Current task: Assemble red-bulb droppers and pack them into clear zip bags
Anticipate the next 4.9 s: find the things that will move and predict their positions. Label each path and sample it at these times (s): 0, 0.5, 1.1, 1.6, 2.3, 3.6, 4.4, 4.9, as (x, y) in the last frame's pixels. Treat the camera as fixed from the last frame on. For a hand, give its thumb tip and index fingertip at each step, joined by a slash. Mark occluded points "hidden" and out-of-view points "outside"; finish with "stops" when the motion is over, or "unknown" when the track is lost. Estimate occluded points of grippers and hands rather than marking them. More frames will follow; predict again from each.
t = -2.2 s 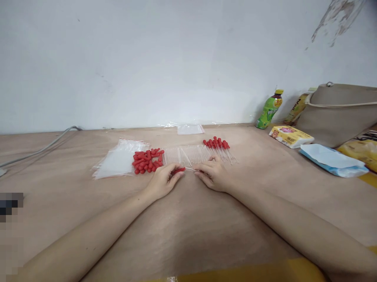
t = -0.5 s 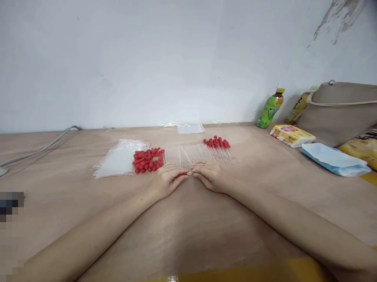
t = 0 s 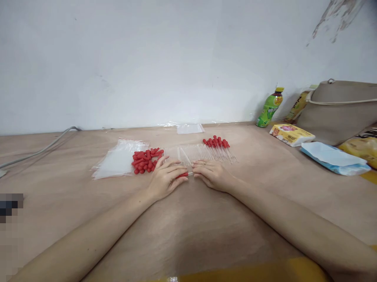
red rubber bulb: (183, 175) (182, 177) (182, 179) (219, 133) (227, 145) hidden hidden hidden
clear glass dropper tube: (193, 174) (192, 176) (192, 177) (227, 141) hidden hidden hidden hidden
red rubber bulb: hidden hidden hidden hidden hidden hidden (159, 150) (176, 159)
left hand: (187, 178)/(187, 173) (188, 179)/(187, 179) (188, 180)/(188, 180) (183, 174)/(185, 165) (183, 175)/(186, 170) (184, 175)/(185, 173) (163, 151)/(164, 151) (175, 159)/(176, 157)
right hand: (196, 176)/(191, 173) (194, 178)/(191, 178) (193, 177)/(190, 179) (223, 140)/(222, 141) (223, 147)/(222, 145) (209, 154)/(213, 159) (204, 176)/(208, 176) (194, 182)/(198, 178)

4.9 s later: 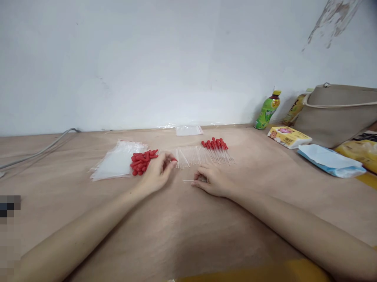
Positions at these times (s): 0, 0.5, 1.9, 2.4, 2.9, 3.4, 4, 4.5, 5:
red rubber bulb: (174, 161) (176, 174) (179, 174) (180, 180) (180, 178) (218, 145) hidden hidden hidden
clear glass dropper tube: (193, 181) (194, 171) (193, 174) (192, 179) (192, 178) hidden hidden hidden hidden
left hand: (174, 161)/(174, 158) (181, 176)/(177, 172) (184, 178)/(185, 172) (185, 183)/(187, 180) (185, 182)/(187, 178) (183, 181)/(187, 173) (184, 181)/(187, 180) stops
right hand: (192, 184)/(196, 180) (197, 173)/(196, 173) (196, 176)/(193, 174) (196, 178)/(195, 180) (194, 178)/(195, 181) (214, 150)/(215, 157) (213, 147)/(215, 153) (208, 153)/(210, 157) (209, 155)/(209, 157)

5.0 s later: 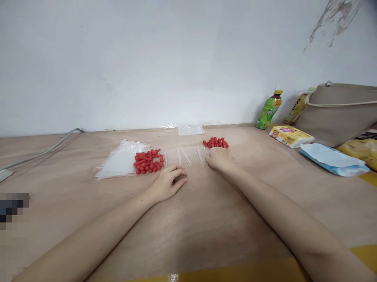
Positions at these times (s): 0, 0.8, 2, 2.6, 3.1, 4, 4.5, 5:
red rubber bulb: hidden (157, 148) (180, 174) (182, 178) (182, 180) (220, 141) hidden hidden
clear glass dropper tube: hidden (198, 163) (193, 173) (194, 178) (192, 179) hidden hidden hidden
left hand: (186, 178)/(188, 176) (160, 150)/(158, 151) (185, 176)/(186, 175) (186, 180)/(187, 180) (186, 182)/(188, 181) (182, 178)/(185, 171) (183, 178)/(184, 174) (183, 179)/(184, 178)
right hand: (211, 154)/(211, 156) (203, 168)/(199, 162) (199, 175)/(197, 177) (200, 177)/(198, 179) (195, 177)/(200, 183) (220, 145)/(222, 151) (216, 147)/(220, 153) (208, 154)/(211, 159)

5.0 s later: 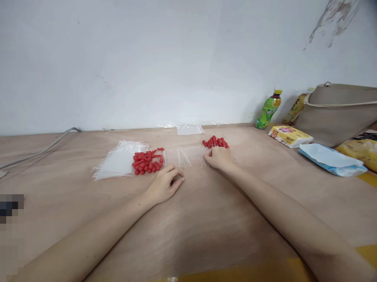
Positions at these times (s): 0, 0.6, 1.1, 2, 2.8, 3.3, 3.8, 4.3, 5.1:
red rubber bulb: (160, 149) (162, 147) (168, 152) (179, 172) (183, 179) (183, 181) (197, 151) (224, 144) hidden
clear glass dropper tube: hidden (205, 148) (197, 151) (191, 173) (195, 179) (192, 179) (207, 160) hidden hidden
left hand: (183, 179)/(183, 178) (158, 147)/(164, 149) (167, 154)/(173, 149) (182, 175)/(184, 172) (186, 181)/(189, 182) (186, 182)/(189, 181) (181, 177)/(183, 175) (182, 177)/(183, 178) (181, 178)/(183, 178)
right hand: (207, 154)/(211, 159) (209, 151)/(211, 156) (201, 156)/(198, 154) (198, 176)/(197, 177) (199, 177)/(199, 181) (194, 177)/(199, 185) (205, 160)/(209, 167) (220, 145)/(223, 151) (208, 153)/(208, 156)

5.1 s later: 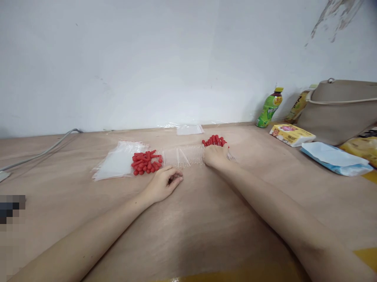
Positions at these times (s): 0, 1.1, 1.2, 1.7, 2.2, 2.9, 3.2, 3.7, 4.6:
red rubber bulb: hidden hidden hidden hidden (159, 164) (183, 172) (181, 171) (183, 177) (181, 180)
clear glass dropper tube: hidden (202, 159) (202, 159) (201, 159) (201, 159) (194, 168) (194, 170) (193, 176) (191, 179)
left hand: (181, 178)/(183, 179) (188, 152)/(179, 154) (184, 150)/(176, 152) (161, 155)/(158, 154) (165, 160)/(156, 168) (184, 177)/(184, 171) (183, 174)/(185, 171) (184, 178)/(185, 179) (186, 181)/(186, 181)
right hand: (208, 153)/(208, 156) (209, 163)/(206, 161) (209, 163)/(206, 162) (208, 164)/(205, 162) (207, 164)/(205, 163) (201, 170)/(200, 171) (201, 172)/(200, 173) (199, 175)/(197, 178) (195, 177)/(198, 185)

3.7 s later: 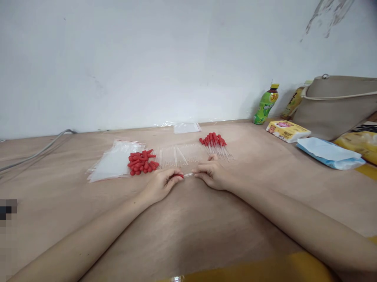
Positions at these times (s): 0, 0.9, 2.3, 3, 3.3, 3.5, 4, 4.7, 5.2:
red rubber bulb: hidden hidden hidden (152, 162) (151, 161) (149, 156) (178, 170) (178, 171) (181, 179)
clear glass dropper tube: hidden hidden hidden hidden (198, 146) (198, 146) (192, 166) (190, 171) (191, 176)
left hand: (181, 176)/(183, 178) (183, 180)/(184, 179) (180, 175)/(181, 176) (161, 164)/(158, 162) (159, 159)/(158, 160) (157, 154)/(158, 153) (182, 175)/(180, 165) (182, 175)/(185, 172) (184, 180)/(186, 182)
right hand: (196, 174)/(195, 176) (192, 176)/(196, 183) (202, 148)/(205, 152) (201, 151)/(203, 156) (200, 144)/(203, 146) (198, 142)/(199, 142) (197, 170)/(196, 170) (197, 173)/(196, 174) (195, 175)/(193, 177)

